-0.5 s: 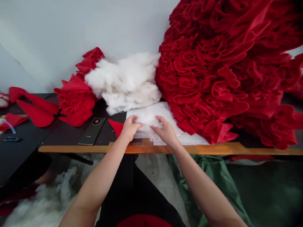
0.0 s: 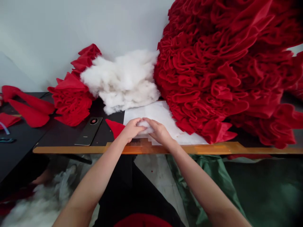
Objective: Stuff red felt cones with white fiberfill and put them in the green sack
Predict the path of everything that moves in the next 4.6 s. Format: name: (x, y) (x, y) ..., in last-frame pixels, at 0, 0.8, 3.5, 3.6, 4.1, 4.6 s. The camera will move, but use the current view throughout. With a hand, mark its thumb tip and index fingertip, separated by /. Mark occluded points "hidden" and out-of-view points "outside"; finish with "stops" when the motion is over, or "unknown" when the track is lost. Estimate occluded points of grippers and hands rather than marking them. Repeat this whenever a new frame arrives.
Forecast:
red felt cone: (116, 128) (116, 128) (125, 130) (120, 129) (122, 132) (119, 131)
large wad of white fiberfill: (144, 127) (141, 132) (127, 148) (126, 145) hidden hidden
left hand: (146, 128)/(146, 122) (137, 132)/(136, 124) (121, 120)/(124, 121) (117, 120)/(119, 122) (116, 123)/(118, 121) (113, 122)/(116, 121)
right hand: (147, 130)/(142, 118) (145, 134)/(139, 129) (120, 133)/(116, 125) (123, 134)/(116, 129) (125, 133)/(121, 133) (127, 140)/(116, 133)

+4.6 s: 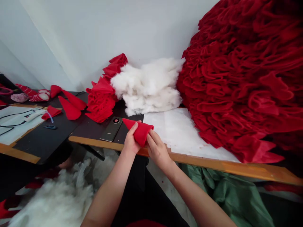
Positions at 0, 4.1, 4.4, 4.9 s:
red felt cone: (140, 132) (144, 143) (143, 142) (141, 134)
left hand: (137, 122)/(140, 122) (135, 119)/(139, 118) (132, 117)/(135, 118) (134, 119)/(137, 122)

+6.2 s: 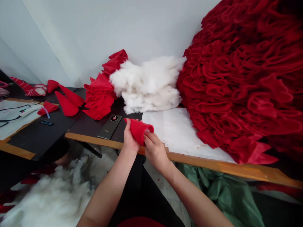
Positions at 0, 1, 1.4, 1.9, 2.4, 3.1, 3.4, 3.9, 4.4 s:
red felt cone: (139, 130) (149, 126) (150, 127) (156, 130) (153, 130) (156, 128) (155, 130) (154, 131) (150, 128)
left hand: (128, 118)/(137, 121) (150, 127)/(144, 123) (143, 129)/(142, 126) (149, 130)/(151, 132) (147, 129)/(147, 127) (155, 132)/(151, 125) (150, 129)/(148, 124) (149, 134)/(152, 128) (145, 130)/(146, 126)
right hand: (146, 140)/(136, 135) (152, 132)/(153, 122) (160, 131)/(159, 127) (159, 129)/(159, 125) (155, 132)/(156, 127) (157, 129)/(160, 127) (155, 132)/(158, 129) (159, 132)/(155, 130) (155, 129)/(152, 127)

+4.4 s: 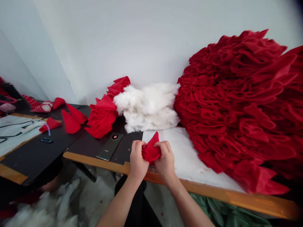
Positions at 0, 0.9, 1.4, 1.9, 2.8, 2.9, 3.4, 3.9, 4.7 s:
red felt cone: (151, 149) (136, 146) (136, 146) (136, 146) (142, 143) (141, 143) (143, 149) (143, 150) (138, 143)
left hand: (147, 152)/(148, 148) (136, 132)/(134, 118) (154, 113)/(154, 108) (148, 123)/(149, 109) (138, 147)/(142, 143) (139, 147)/(142, 144) (143, 148)/(141, 148) (142, 152)/(139, 148) (136, 151)/(138, 143)
right hand: (157, 151)/(153, 149) (151, 112)/(147, 111) unknown

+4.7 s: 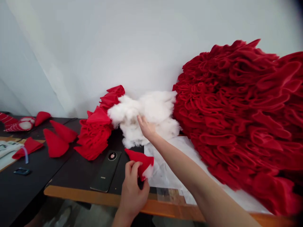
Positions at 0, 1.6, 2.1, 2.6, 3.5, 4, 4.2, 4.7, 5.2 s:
red felt cone: (141, 162) (148, 161) (137, 156) (141, 153) (140, 168) (143, 167) (144, 168) (140, 168) (139, 168)
small tuft of white fiberfill: hidden hidden hidden hidden (154, 180) (156, 176) (158, 178) (148, 186) hidden
left hand: (141, 176)/(141, 165) (155, 122)/(156, 121) (165, 185)/(158, 162) (147, 164)/(146, 157) (146, 181)/(140, 170) (148, 181)/(147, 175) (149, 180)/(145, 173) (140, 179)/(143, 171) (138, 183)/(140, 177)

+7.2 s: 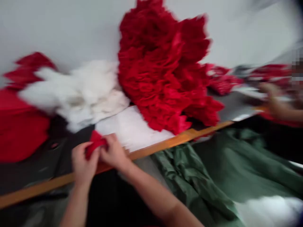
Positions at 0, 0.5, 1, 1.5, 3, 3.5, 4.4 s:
red felt cone: (96, 144) (97, 143) (96, 144) (96, 145) (98, 142) (107, 141) hidden
right hand: (102, 150)/(100, 141) (108, 144)/(103, 138) (106, 144)/(102, 140) (100, 148)/(100, 140) (95, 148)/(104, 125) (101, 149)/(102, 125) unknown

